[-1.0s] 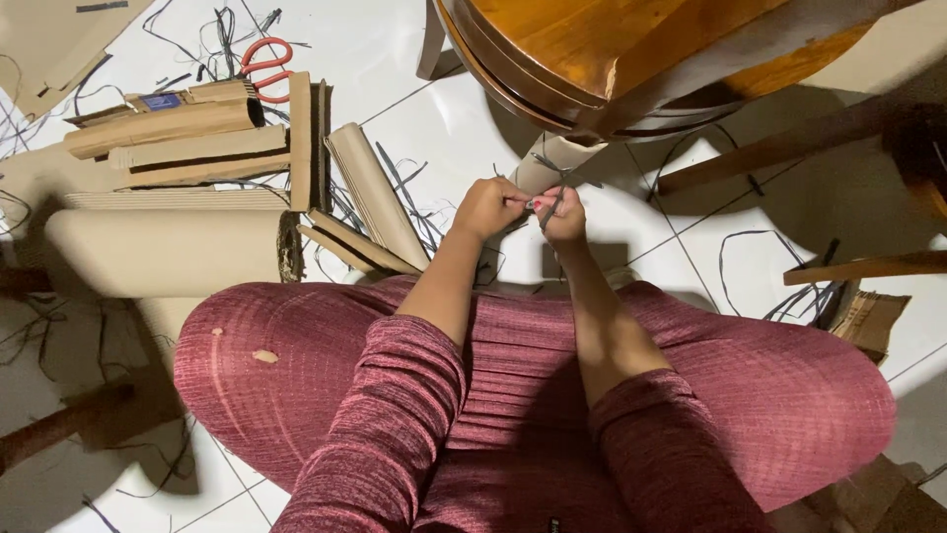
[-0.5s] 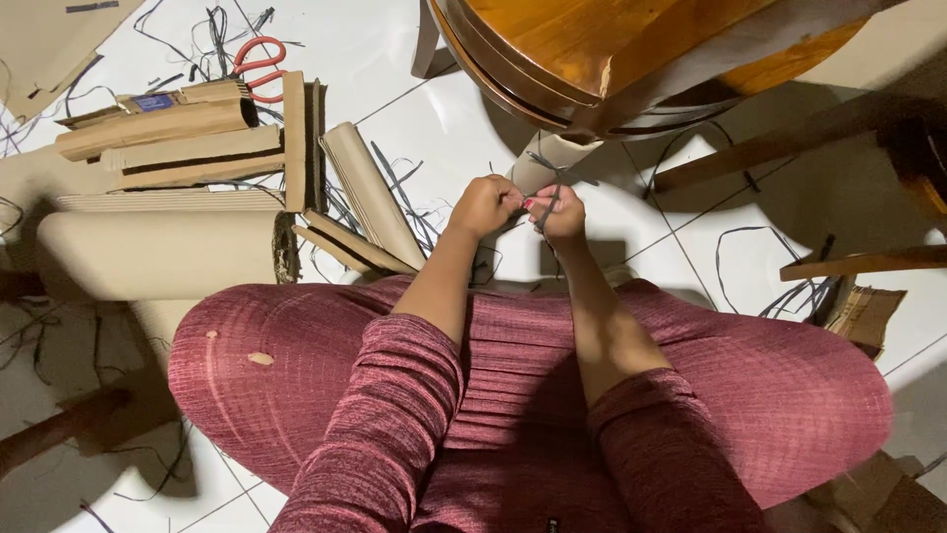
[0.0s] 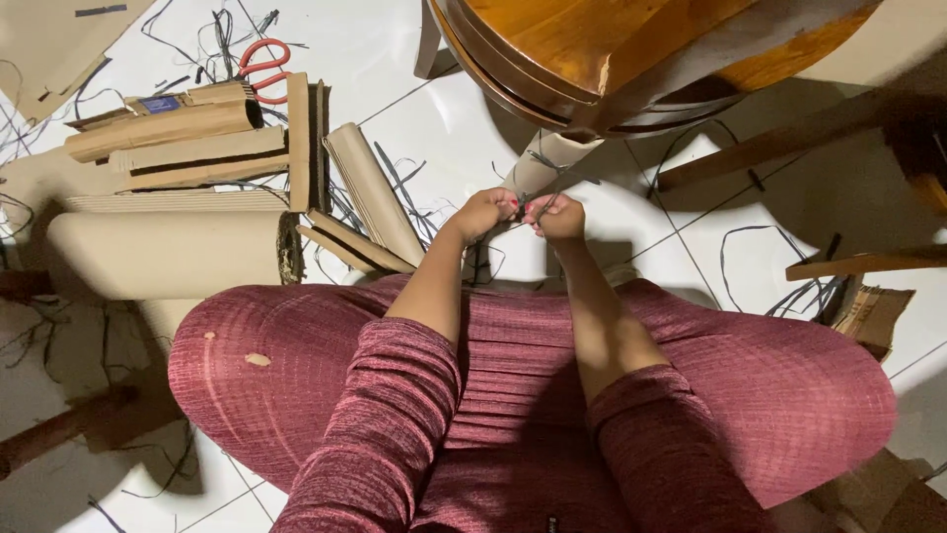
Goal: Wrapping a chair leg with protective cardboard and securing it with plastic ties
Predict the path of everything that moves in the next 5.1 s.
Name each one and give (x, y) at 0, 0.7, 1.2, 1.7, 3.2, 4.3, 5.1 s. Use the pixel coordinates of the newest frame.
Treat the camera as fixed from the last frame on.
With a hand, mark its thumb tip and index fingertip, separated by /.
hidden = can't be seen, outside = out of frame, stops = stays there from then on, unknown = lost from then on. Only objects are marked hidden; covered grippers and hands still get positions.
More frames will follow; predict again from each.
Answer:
black plastic tie: (401, 188) (401, 188) (401, 188) (401, 188) (408, 199) (424, 168) (557, 183)
left hand: (513, 206)/(519, 204) (498, 182)/(502, 178) (517, 204)/(514, 192) (512, 194)/(518, 195) (444, 219)/(424, 199) (416, 155)/(417, 136) (478, 172)/(474, 154)
right hand: (531, 208)/(534, 204) (564, 227)/(564, 225) (537, 214)/(557, 192) (552, 204)/(560, 211) (520, 255)/(517, 249) (430, 191)/(428, 177) (589, 183)/(583, 169)

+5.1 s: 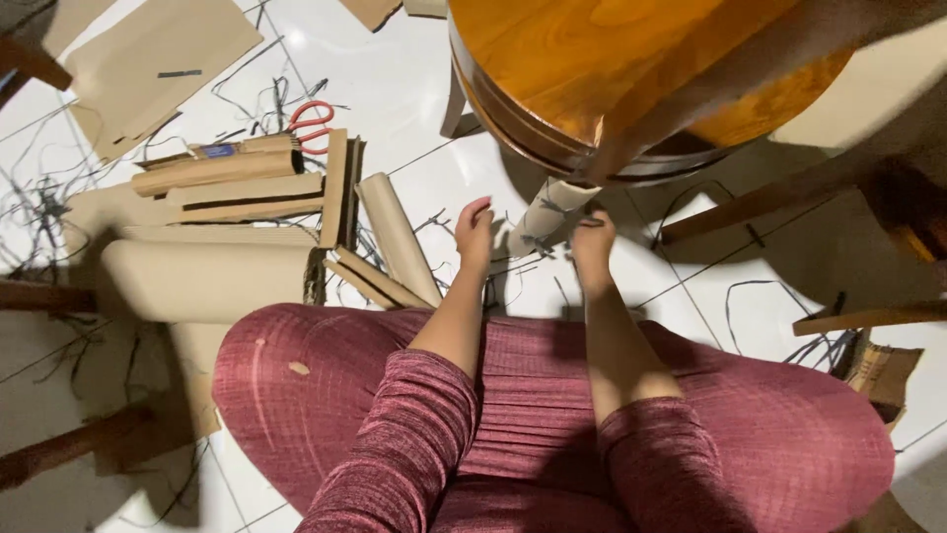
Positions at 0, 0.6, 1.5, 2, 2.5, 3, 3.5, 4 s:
black plastic tie: (570, 225) (564, 246) (522, 273) (513, 279) (516, 276) (513, 271) (515, 262) (515, 259)
left hand: (495, 214)/(491, 197) (507, 220)/(506, 211) (511, 304)/(507, 303) (510, 281)/(509, 279) (518, 290)/(516, 281) (509, 262)/(513, 252) (511, 268)/(512, 263) (513, 256)/(511, 253)
right hand: (598, 228)/(593, 215) (585, 243)/(578, 240) (540, 266)/(543, 262) (521, 284)/(523, 275) (518, 272)/(520, 266) (521, 286)/(528, 280) (525, 266)/(526, 257) (518, 270)/(516, 258)

